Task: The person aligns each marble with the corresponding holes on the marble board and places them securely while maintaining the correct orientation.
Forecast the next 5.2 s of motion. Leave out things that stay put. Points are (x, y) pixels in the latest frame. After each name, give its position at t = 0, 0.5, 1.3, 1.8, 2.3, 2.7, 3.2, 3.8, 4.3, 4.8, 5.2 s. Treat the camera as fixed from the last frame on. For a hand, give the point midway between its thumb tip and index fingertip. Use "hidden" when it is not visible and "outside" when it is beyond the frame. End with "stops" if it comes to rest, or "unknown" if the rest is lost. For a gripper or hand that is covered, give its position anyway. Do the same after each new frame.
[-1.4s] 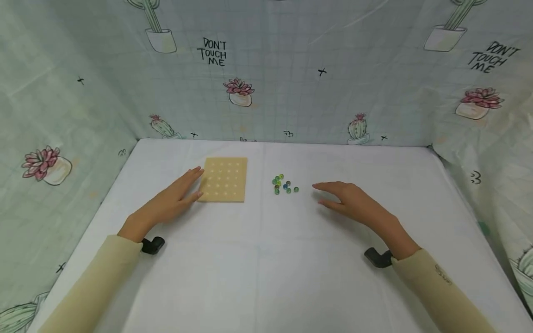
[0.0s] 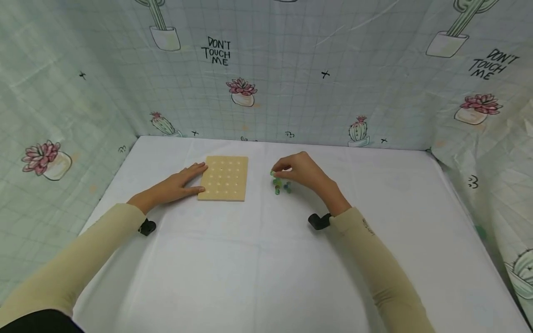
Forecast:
green glass marble: (272, 174) (234, 161) (220, 160) (214, 160) stops
right hand: (271, 174) (232, 161) (218, 160) (212, 160) (212, 161) (214, 158) (249, 164) (289, 179) (289, 185) (290, 185) (287, 178)

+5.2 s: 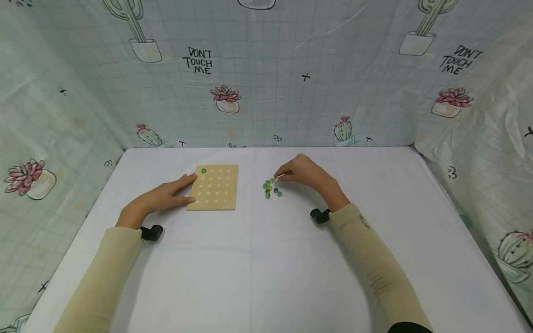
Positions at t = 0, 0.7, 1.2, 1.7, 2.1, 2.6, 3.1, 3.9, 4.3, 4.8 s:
dark red-green marble: (276, 178) (251, 173) (240, 171) (231, 169) (222, 167) (212, 167) stops
right hand: (275, 180) (251, 176) (239, 173) (230, 170) (220, 167) (210, 167) (209, 168) (207, 169) (212, 170) (235, 174)

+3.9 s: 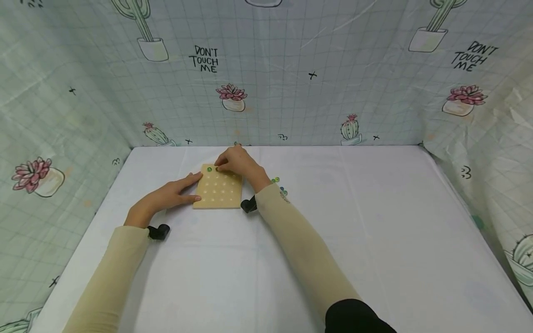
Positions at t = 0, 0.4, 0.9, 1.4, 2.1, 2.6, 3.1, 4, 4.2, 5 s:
green glass marble: (286, 193) (286, 193) (286, 193) (286, 193) (286, 193) (285, 192) (285, 191) (274, 183) (271, 182) (264, 183)
right hand: (213, 167) (218, 169) (240, 173) (273, 182) (286, 195) (284, 195) (284, 194) (273, 186) (270, 186) (262, 185)

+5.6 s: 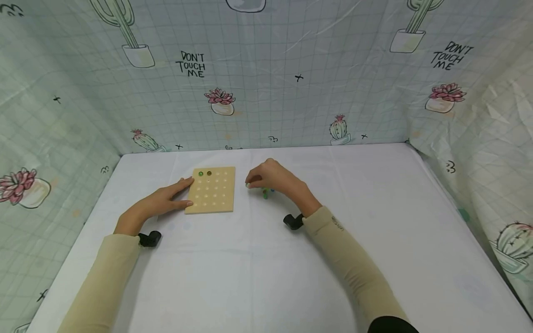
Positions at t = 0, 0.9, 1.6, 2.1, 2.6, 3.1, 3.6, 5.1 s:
green glass marble: (247, 185) (237, 180) (230, 176) (226, 171) (218, 170) stops
right hand: (246, 188) (234, 182) (228, 178) (223, 172) (216, 170) (214, 171) (216, 173) (271, 185)

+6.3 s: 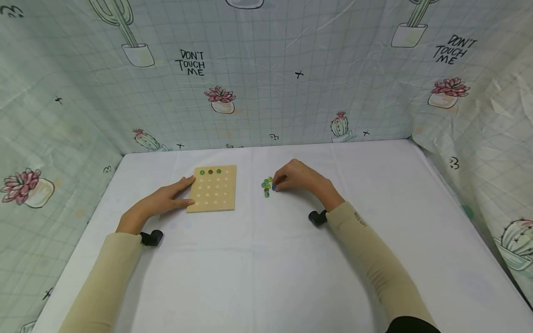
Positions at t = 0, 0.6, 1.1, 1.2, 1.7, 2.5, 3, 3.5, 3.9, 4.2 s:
blue glass marble: (274, 188) (277, 182) (271, 177) (269, 175) (252, 173) (245, 168) (238, 162) (234, 160) (230, 161) (228, 164)
right hand: (273, 189) (276, 185) (270, 177) (268, 176) (251, 174) (244, 169) (238, 164) (233, 161) (230, 161) (227, 163)

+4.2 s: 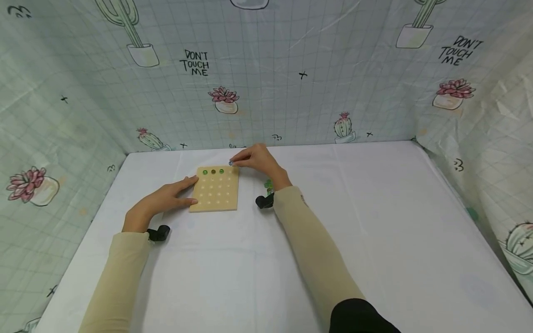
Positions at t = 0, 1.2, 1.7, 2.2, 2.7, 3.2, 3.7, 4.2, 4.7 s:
right hand: (230, 163) (228, 170) (239, 166) (262, 169) (272, 180) stops

